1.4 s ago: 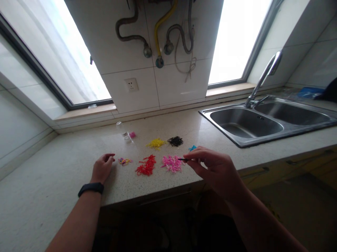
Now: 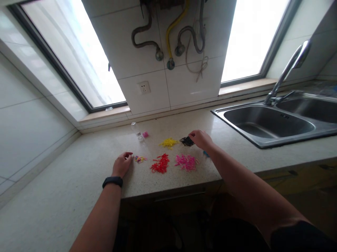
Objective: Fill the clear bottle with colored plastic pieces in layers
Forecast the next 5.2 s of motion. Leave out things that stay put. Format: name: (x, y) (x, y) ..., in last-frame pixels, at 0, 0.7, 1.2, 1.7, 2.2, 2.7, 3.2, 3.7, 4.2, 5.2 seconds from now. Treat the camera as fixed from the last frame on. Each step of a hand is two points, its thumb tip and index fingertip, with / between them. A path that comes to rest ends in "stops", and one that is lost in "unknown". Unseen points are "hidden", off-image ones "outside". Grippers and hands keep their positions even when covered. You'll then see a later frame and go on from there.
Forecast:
red rubber band: hidden hidden (134, 151) (159, 149) (158, 154) (159, 157) hidden hidden hidden hidden
left hand: (132, 156)/(133, 154) (134, 156)/(135, 156) (135, 150)/(135, 151) (154, 150)/(157, 152) (154, 152)/(157, 157) (156, 158)/(158, 160) (152, 159)/(154, 157) (151, 159)/(155, 158) (129, 155)/(131, 153) (127, 153)/(130, 152)
right hand: (191, 136)/(190, 137) (202, 153)/(200, 153) (205, 162)/(203, 164) (205, 163)/(204, 165) (205, 163)/(205, 165) (204, 163)/(204, 164) (205, 162)/(204, 164) (205, 162)/(204, 164) (194, 159)/(191, 159) (138, 157)/(136, 157)

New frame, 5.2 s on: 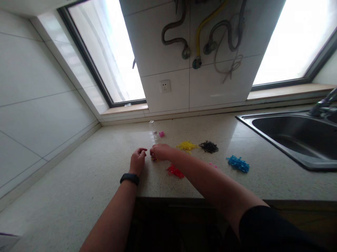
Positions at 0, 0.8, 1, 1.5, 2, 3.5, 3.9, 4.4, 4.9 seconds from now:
blue rubber band: hidden (160, 149) (168, 149) (199, 162) (212, 179) (233, 189) (231, 159) (236, 160) hidden
right hand: (155, 157)/(152, 156) (161, 152)/(160, 150) (168, 151)/(167, 149) (203, 161)/(200, 159) (216, 185)/(216, 179) (239, 183)/(235, 191) (236, 160)/(234, 161) (242, 159)/(239, 159) (248, 156)/(244, 160)

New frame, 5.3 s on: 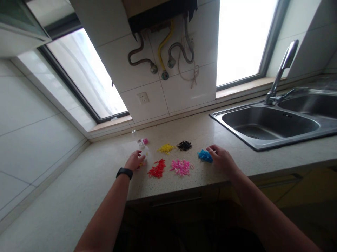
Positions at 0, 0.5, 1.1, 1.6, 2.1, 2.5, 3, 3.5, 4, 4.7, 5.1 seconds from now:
yellow rubber band: (148, 154) (150, 154) (154, 154) (161, 166) (162, 158) (163, 160) (170, 164) (171, 156) stops
left hand: (145, 156)/(142, 153) (148, 153)/(147, 154) (153, 154)/(153, 155) (157, 164)/(157, 168) (158, 160)/(158, 159) (163, 162)/(161, 161) (171, 164)/(172, 163) (170, 155)/(171, 153) (137, 155)/(139, 152) (134, 164)/(136, 163) (128, 160)/(131, 159)
right hand: (209, 150)/(207, 152) (208, 150)/(207, 152) (207, 151)/(206, 153) (207, 151)/(206, 153) (207, 151)/(206, 152) (206, 151)/(205, 152) (207, 151)/(206, 153) (207, 150)/(206, 152) (207, 149)/(206, 152) (207, 150)/(207, 151) (178, 155)/(176, 154)

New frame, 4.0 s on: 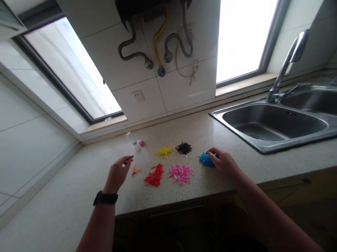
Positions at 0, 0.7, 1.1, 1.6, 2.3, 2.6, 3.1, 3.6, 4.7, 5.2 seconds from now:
red rubber band: hidden hidden hidden hidden hidden (134, 166) (152, 158) (178, 175) (169, 181) (157, 171)
left hand: (131, 161)/(133, 157) (128, 170)/(131, 169) (122, 166)/(125, 164) (119, 165)/(122, 163) (119, 165)/(123, 164) (119, 165)/(123, 163) (120, 165)/(124, 164) (122, 166)/(125, 165) (123, 167)/(126, 165) (127, 168)/(130, 166)
right hand: (208, 153)/(207, 155) (209, 154)/(208, 155) (176, 161)/(174, 160) (131, 175)/(134, 171) (133, 170)/(134, 170) (134, 167)/(135, 166) (152, 157)/(151, 159) (179, 170)/(179, 178) (169, 180)/(169, 186) (156, 174)/(157, 175)

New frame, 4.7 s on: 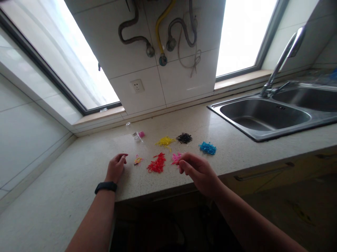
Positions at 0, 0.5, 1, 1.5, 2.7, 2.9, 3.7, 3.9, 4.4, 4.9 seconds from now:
red rubber band: (179, 164) (161, 158) hidden hidden hidden hidden hidden hidden hidden hidden
pink rubber band: hidden hidden hidden hidden hidden hidden hidden hidden (133, 157) (144, 154)
left hand: (126, 156)/(128, 155) (129, 157)/(131, 156) (134, 157)/(138, 154) (135, 157)/(136, 157) (134, 157)/(134, 158) (134, 157)/(134, 158) (134, 157)/(134, 158) (134, 157)/(135, 158) (134, 156)/(134, 157) (144, 154)/(143, 154)
right hand: (179, 162)/(178, 168) (161, 161)/(161, 162) (162, 158)/(161, 157) (209, 141)/(206, 140) (180, 166)/(179, 154) (176, 168)/(175, 154) (168, 161)/(171, 155) (164, 156)/(166, 152) (193, 151)/(188, 149) (218, 144)/(217, 135)

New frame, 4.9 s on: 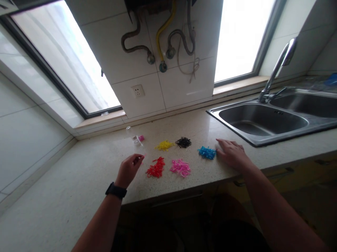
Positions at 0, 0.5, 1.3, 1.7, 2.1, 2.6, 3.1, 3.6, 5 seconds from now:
pink rubber band: (143, 158) (162, 168) (157, 171) (159, 172) (163, 177) (175, 170) hidden hidden hidden
left hand: (143, 159)/(143, 159) (160, 172)/(162, 171) (148, 170)/(153, 176) (152, 176)/(154, 177) (159, 180)/(159, 180) (175, 171)/(176, 171) (168, 166)/(172, 162) (129, 159)/(131, 158) (126, 158)/(130, 157)
right hand: (217, 149)/(216, 140) (217, 149)/(215, 144) (217, 149)/(215, 145) (217, 149)/(215, 145) (217, 150)/(215, 146) (215, 148)/(214, 145) (215, 148)/(215, 145) (217, 147)/(217, 142) (138, 166)/(138, 165)

